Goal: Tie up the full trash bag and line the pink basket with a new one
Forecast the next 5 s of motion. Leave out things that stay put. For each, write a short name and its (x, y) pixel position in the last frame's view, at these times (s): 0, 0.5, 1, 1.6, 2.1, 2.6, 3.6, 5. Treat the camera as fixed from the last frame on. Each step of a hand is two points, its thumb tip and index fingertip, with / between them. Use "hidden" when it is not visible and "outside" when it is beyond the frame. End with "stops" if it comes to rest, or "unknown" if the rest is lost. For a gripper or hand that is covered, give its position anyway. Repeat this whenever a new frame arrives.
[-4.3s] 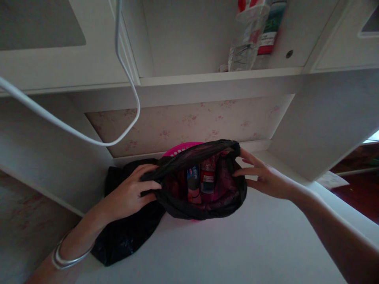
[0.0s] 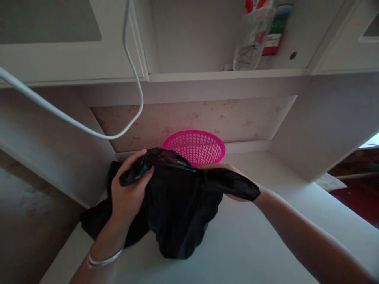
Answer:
full black trash bag: (182, 204) (183, 200) (183, 200) (179, 202) (180, 201) (181, 203) (182, 209) (191, 239)
left hand: (152, 165)/(144, 152) (128, 153)/(119, 148) (129, 159)/(126, 153) (117, 157)/(112, 153) (102, 158)/(108, 149) unknown
right hand: (223, 195)/(204, 171) (255, 159)/(258, 156) (245, 175)/(239, 167) (268, 188)/(272, 186) (280, 174)/(268, 151) (244, 158)/(244, 154) (224, 182)/(216, 173) (194, 215)/(194, 216)

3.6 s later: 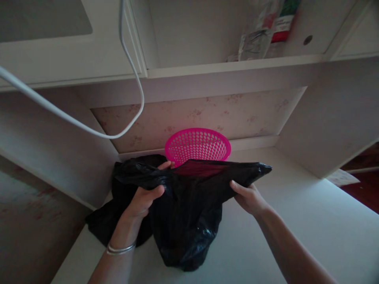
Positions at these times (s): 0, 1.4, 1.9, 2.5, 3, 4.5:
full black trash bag: (187, 213) (198, 244) (199, 246) (201, 246) (200, 246) (198, 236)
left hand: (161, 188)/(165, 168) (203, 211)/(202, 210) (204, 220)/(208, 224) (208, 244)/(217, 246) (209, 245)/(207, 246) (199, 246)/(216, 230)
right hand: (230, 183)/(221, 173) (200, 219)/(200, 220) (208, 219)/(202, 206) (209, 203)/(205, 213) (228, 204)/(218, 214) (213, 221)/(213, 231)

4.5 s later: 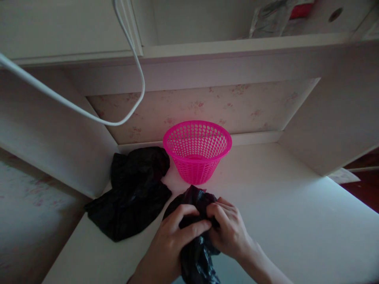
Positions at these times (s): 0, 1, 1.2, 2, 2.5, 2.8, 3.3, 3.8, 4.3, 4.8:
left hand: (195, 238)/(214, 224) (186, 236)/(201, 229) (190, 238)/(208, 225) (201, 248)/(215, 232) (199, 263)/(211, 259) (200, 263)/(212, 261) (204, 218)/(213, 209) (203, 229)/(207, 230) (199, 239)/(204, 242) (196, 231)/(196, 220)
right hand: (210, 215)/(210, 225) (211, 214)/(205, 214) (206, 208)/(207, 219) (205, 202)/(205, 214) (210, 182)/(213, 194) (212, 184)/(211, 190) (230, 200)/(228, 194) (196, 242)/(194, 205) (196, 245)/(187, 215) (194, 242)/(187, 208)

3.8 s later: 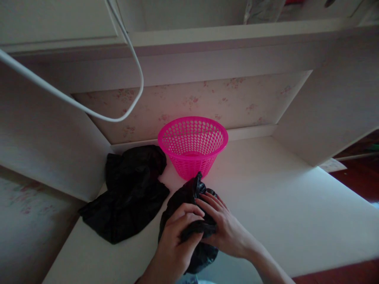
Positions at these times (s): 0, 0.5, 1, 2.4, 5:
full black trash bag: (191, 222) (188, 226) (189, 230) (188, 232) (275, 179)
left hand: (202, 226)/(207, 227) (198, 236)/(203, 239) (195, 228)/(195, 217) (205, 234)/(206, 198) (173, 221)/(175, 212)
right hand: (195, 238)/(193, 201) (195, 242)/(186, 212) (193, 239)/(185, 205) (195, 217)/(188, 211) (283, 158)/(277, 143)

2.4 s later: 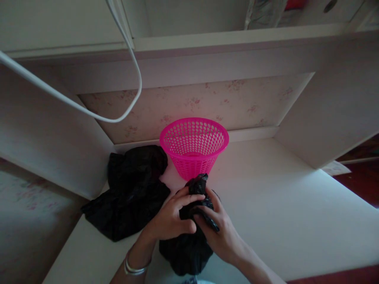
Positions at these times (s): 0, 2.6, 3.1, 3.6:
full black trash bag: (188, 230) (276, 180) stops
left hand: (204, 232)/(206, 197) (174, 220)/(176, 211) (166, 206)/(169, 203) (158, 209)/(154, 201)
right hand: (195, 216)/(188, 211) (285, 160)/(279, 145) unknown

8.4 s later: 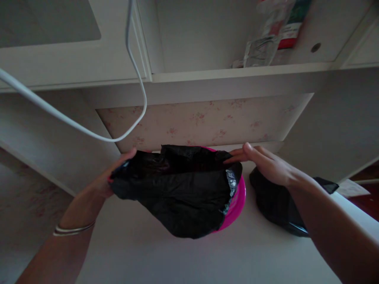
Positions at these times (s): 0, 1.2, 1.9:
empty black trash bag: (181, 189) (198, 194) (199, 202)
left hand: (139, 151)/(152, 155) (159, 219)/(154, 174) (164, 213)/(148, 173)

